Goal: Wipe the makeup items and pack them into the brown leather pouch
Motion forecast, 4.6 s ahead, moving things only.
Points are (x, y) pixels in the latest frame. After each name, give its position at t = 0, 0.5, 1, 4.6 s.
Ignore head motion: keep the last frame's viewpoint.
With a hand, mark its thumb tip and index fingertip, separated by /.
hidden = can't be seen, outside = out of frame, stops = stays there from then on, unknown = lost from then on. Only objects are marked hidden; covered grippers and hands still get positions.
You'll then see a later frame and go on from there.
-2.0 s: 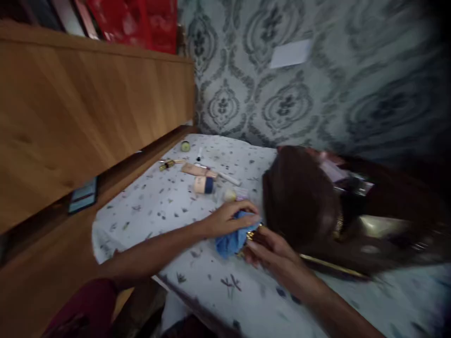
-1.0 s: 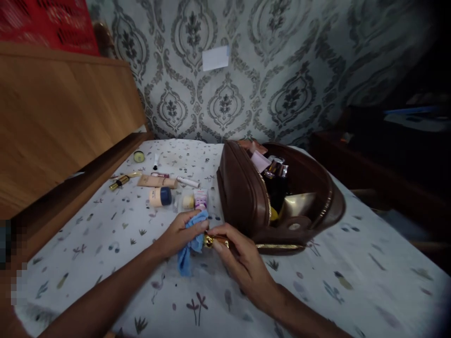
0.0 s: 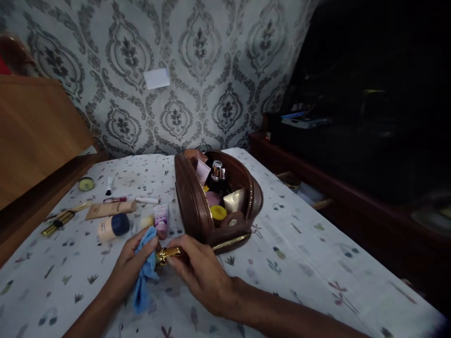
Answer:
blue cleaning cloth: (146, 266) (159, 268) (223, 241) hidden
shiny gold bottle: (166, 254) (193, 260) (273, 195) hidden
left hand: (159, 236)/(161, 238) (182, 226)/(183, 228) (213, 243)/(230, 222) unknown
right hand: (171, 258)/(166, 256) (210, 268)/(197, 258) (285, 198)/(279, 183) unknown

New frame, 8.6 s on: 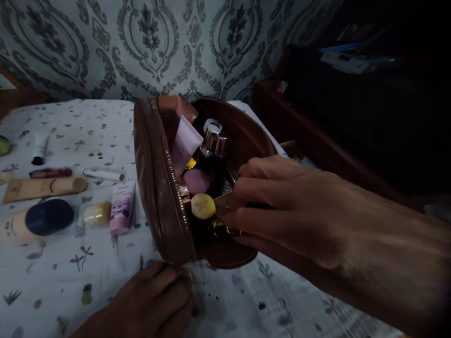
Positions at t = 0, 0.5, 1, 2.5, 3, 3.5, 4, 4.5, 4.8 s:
blue cleaning cloth: (149, 264) (141, 269) (132, 274) outside outside outside (54, 288) (82, 271) (66, 281)
black and gold cosmetic bottle: outside outside outside outside outside (48, 246) (110, 257) (110, 262) (102, 266)
left hand: (191, 297)/(192, 303) (189, 312)/(197, 298) (138, 277)/(143, 274) outside outside unknown

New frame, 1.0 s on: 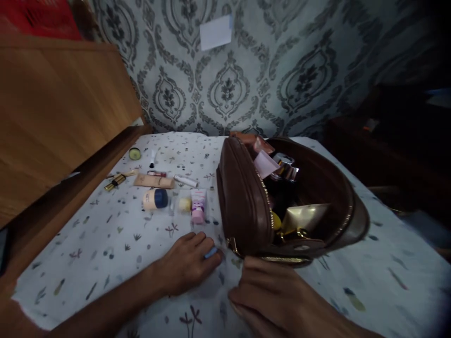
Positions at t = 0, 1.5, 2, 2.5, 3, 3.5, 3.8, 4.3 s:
blue cleaning cloth: (211, 252) (119, 205) (107, 217) (133, 227) (164, 240) (183, 235) (177, 236) (163, 262)
black and gold cosmetic bottle: (115, 182) (127, 184) (127, 200) (153, 218) (187, 242) (189, 243) (186, 242) (188, 248)
left hand: (215, 256)/(218, 255) (118, 186)/(119, 187) (133, 201)/(124, 201) unknown
right hand: (233, 284)/(225, 307) (190, 249)/(181, 252) (191, 253)/(181, 251) (186, 261)/(181, 234) (188, 248)/(188, 240) (189, 247)/(189, 247) (189, 243)/(189, 251) (189, 253)/(187, 247)

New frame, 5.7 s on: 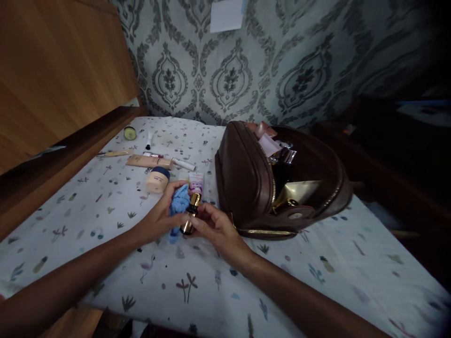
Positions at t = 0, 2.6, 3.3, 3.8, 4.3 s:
black and gold cosmetic bottle: (190, 214) (301, 186) (267, 187) (269, 187) hidden
left hand: (190, 214)/(189, 184) (249, 239)/(279, 219) (254, 232)/(268, 222) (250, 231)/(278, 219) (249, 230)/(286, 215)
right hand: (190, 218)/(190, 218) (315, 184)/(311, 185) (293, 198)/(291, 199) (294, 198)/(291, 200) unknown

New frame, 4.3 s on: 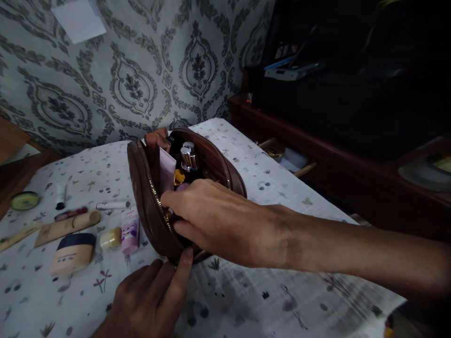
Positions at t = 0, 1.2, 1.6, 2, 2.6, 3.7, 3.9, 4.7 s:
blue cleaning cloth: hidden (145, 307) (107, 269) (113, 258) hidden (5, 309) (11, 320) outside
dark red lip gloss tube: (70, 214) (70, 214) (70, 214) (70, 214) (74, 214) (23, 279) (20, 283) (114, 309)
left hand: (171, 278)/(190, 248) (142, 275)/(147, 265) (94, 231)/(104, 221) (114, 223)/(118, 219) (69, 214)/(70, 210) outside/(16, 281) (4, 294)/(21, 288) outside/(74, 334)

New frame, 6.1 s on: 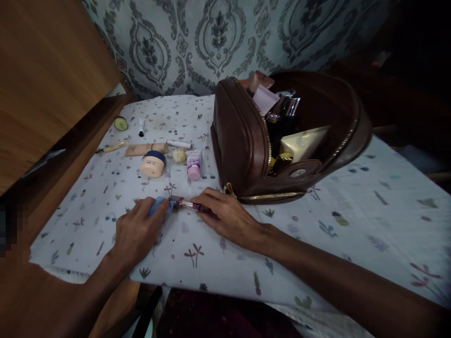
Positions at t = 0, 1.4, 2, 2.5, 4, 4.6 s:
blue cleaning cloth: (161, 206) (158, 209) (176, 213) (158, 215) (163, 217) (183, 222)
dark red lip gloss tube: (188, 205) (188, 212) (195, 214) (188, 215) (180, 218) (204, 212)
left hand: (157, 210)/(166, 201) (164, 211)/(167, 205) (179, 217)/(184, 210) (164, 219)/(167, 212) (160, 202)/(168, 202) (182, 203)/(182, 198)
right hand: (198, 210)/(189, 205) (191, 218)/(195, 213) (197, 218)/(192, 213) (195, 218)/(187, 208) (191, 223)/(184, 217) (193, 224)/(194, 211)

